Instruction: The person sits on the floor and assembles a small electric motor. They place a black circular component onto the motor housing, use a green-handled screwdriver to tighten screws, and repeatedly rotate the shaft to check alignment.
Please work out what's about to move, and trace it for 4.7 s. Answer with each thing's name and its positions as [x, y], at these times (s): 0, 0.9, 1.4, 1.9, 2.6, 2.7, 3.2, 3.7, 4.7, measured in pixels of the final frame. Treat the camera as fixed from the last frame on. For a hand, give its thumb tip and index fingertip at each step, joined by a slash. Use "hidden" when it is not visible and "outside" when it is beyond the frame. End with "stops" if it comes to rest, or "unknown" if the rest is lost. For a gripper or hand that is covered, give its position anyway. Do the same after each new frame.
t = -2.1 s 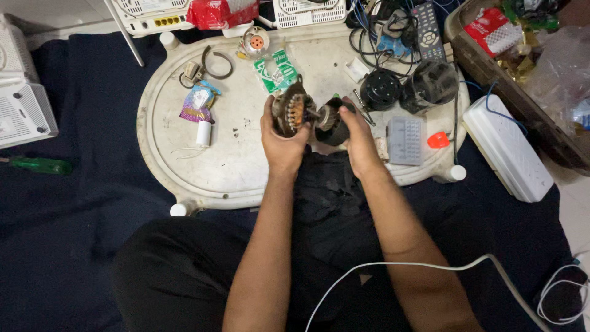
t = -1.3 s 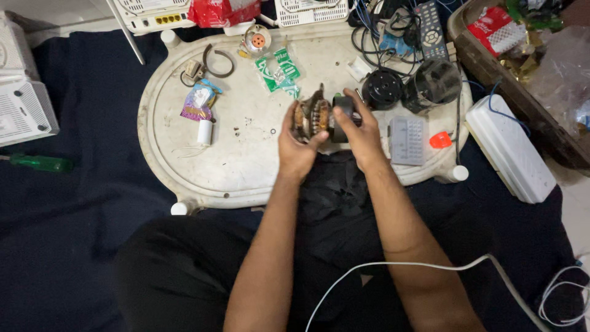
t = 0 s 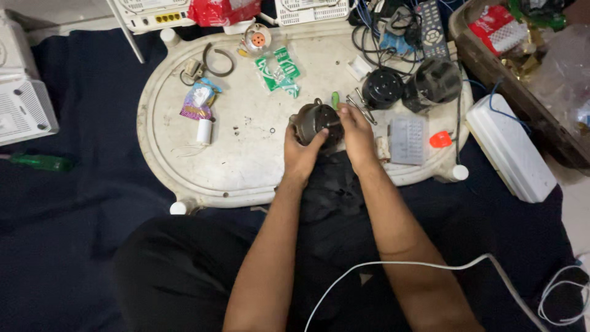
metal motor housing with copper windings: [305, 125] [311, 128] [313, 125] [304, 111] [322, 115] [322, 120] [323, 125] [327, 126] [317, 124]
left hand: [326, 131]/[305, 118] [311, 120]/[313, 120] [311, 125]/[306, 119] [316, 129]/[293, 105] [309, 136]/[307, 114] [301, 137]/[287, 112] [314, 130]/[295, 112] [319, 130]/[303, 118] [307, 121]/[287, 108]
right hand: [343, 108]/[338, 104] [339, 111]/[328, 115] [338, 114]/[331, 112] [343, 110]/[332, 99] [334, 122]/[342, 97] [333, 132]/[343, 97] [345, 110]/[340, 100] [342, 112]/[342, 102] [354, 108]/[361, 100]

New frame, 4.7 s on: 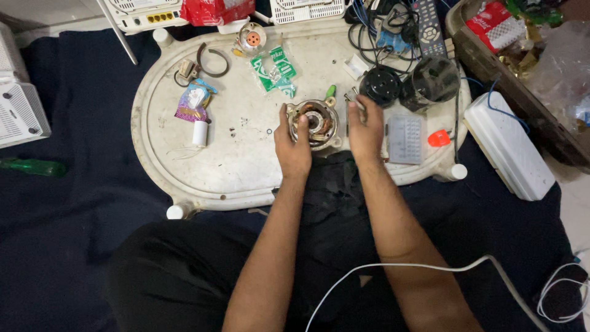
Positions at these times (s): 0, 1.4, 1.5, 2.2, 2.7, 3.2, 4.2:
metal motor housing with copper windings: [314, 123] [323, 127] [320, 125] [317, 137] [314, 131] [317, 135] [317, 135]
black round slotted motor cover: [379, 86] [351, 102] [359, 99] [321, 112] [326, 109] [324, 111] [322, 108]
left hand: [304, 120]/[284, 106] [317, 122]/[311, 107] [312, 119]/[305, 106] [297, 121]/[298, 108] [297, 122]/[300, 106] [300, 111]/[305, 108] [302, 123]/[299, 107]
right hand: [352, 106]/[359, 97] [347, 119]/[356, 98] [347, 115]/[362, 96] [317, 134]/[334, 110] [325, 128]/[341, 102] [321, 136]/[334, 104] [312, 132]/[335, 97]

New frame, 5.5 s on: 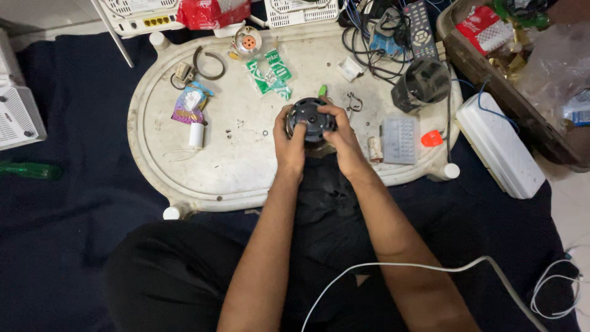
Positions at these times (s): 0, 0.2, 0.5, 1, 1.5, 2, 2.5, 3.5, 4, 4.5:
metal motor housing with copper windings: [314, 143] [312, 139] [306, 131] stops
left hand: [302, 125]/[292, 107] [308, 126]/[294, 107] [313, 131]/[294, 108] [314, 121]/[300, 109] [311, 120]/[296, 108] [310, 121]/[292, 107] [309, 123]/[293, 108] [310, 124]/[290, 111] [310, 124]/[282, 109] [306, 121]/[279, 110]
right hand: [324, 135]/[319, 106] [327, 127]/[327, 100] [327, 123]/[326, 99] [330, 121]/[341, 93] [322, 122]/[331, 94] [327, 118]/[327, 105] [324, 117]/[324, 105] stops

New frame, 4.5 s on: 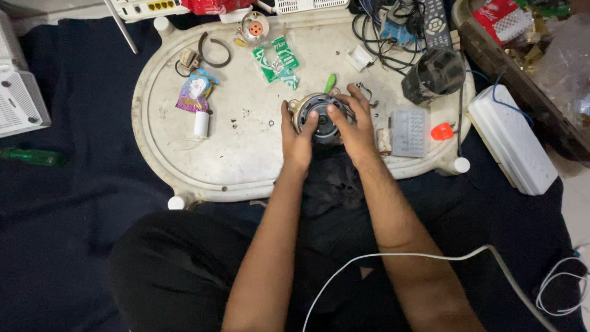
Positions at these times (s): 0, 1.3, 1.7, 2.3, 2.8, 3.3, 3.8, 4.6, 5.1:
metal motor housing with copper windings: [319, 120] [364, 125] [355, 114] [327, 119] stops
black round slotted motor cover: [324, 118] [332, 111] [314, 105] [314, 108] [316, 107] [315, 105] [315, 106] stops
small light-green-handled screwdriver: [330, 84] [330, 84] [330, 84] [330, 84] [345, 70] [351, 93] [340, 103] [353, 96] [348, 109]
left hand: [315, 112]/[286, 100] [350, 136]/[307, 88] [338, 123]/[287, 93] [335, 127]/[292, 90] [334, 127]/[290, 87] [333, 125]/[289, 86] [333, 122]/[289, 88] [340, 130]/[297, 93] [341, 124]/[292, 93]
right hand: [329, 110]/[335, 98] [380, 91]/[367, 92] [369, 111]/[369, 97] [349, 77]/[354, 68] [347, 69]/[354, 61] [376, 83]/[382, 77] [339, 102]/[362, 92] [351, 95]/[373, 83] [348, 104]/[369, 100]

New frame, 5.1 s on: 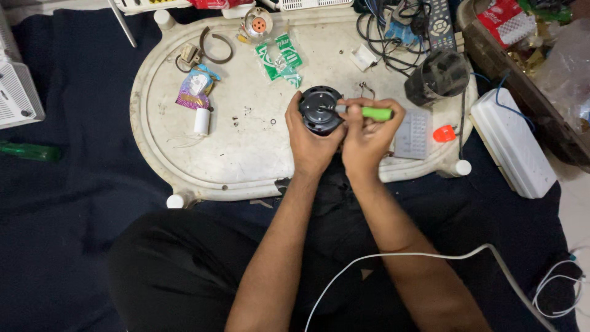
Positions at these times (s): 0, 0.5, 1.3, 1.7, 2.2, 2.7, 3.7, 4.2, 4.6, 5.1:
black round slotted motor cover: [322, 110] [318, 110] [331, 116] [331, 113] [307, 101] [310, 105] [322, 104] [326, 94] [320, 100] [320, 100]
small light-green-handled screwdriver: [364, 112] [363, 107] [371, 91] [381, 93] [366, 93] [357, 98] [347, 103] [337, 112] [376, 91] [365, 94]
left hand: [345, 125]/[296, 93] [342, 124]/[293, 96] [343, 136]/[313, 93] [349, 135]/[310, 92] [270, 96]/[314, 94] [270, 98]/[319, 93] [288, 98]/[324, 95] [310, 95]/[325, 95] [284, 95]/[327, 94] [284, 95]/[327, 94]
right hand: [354, 105]/[375, 101] [355, 103]/[374, 99] [358, 91]/[375, 73] [380, 88]/[391, 79] [353, 89]/[373, 84] [344, 97]/[363, 90] [334, 102]/[348, 93] [326, 107]/[334, 101] [366, 86]/[387, 79] [352, 92]/[371, 82]

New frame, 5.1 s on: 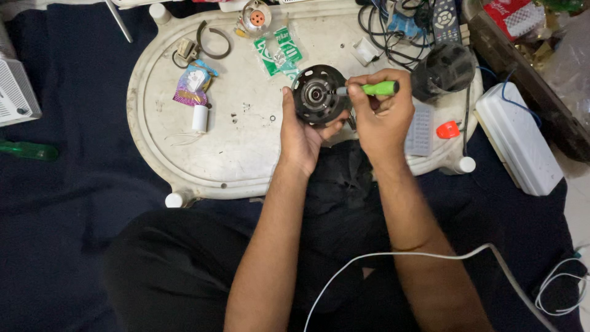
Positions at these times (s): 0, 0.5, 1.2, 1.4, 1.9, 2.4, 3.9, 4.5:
small light-green-handled screwdriver: [367, 89] [360, 93] [362, 91] [361, 93] [359, 93] [416, 87] [354, 98] [326, 117]
right hand: [353, 87]/[373, 77] [346, 91]/[364, 82] [349, 88]/[366, 82] [349, 89]/[365, 83] [344, 92]/[360, 84] [408, 77]/[429, 74] [341, 97]/[351, 88] [324, 109]/[321, 104]

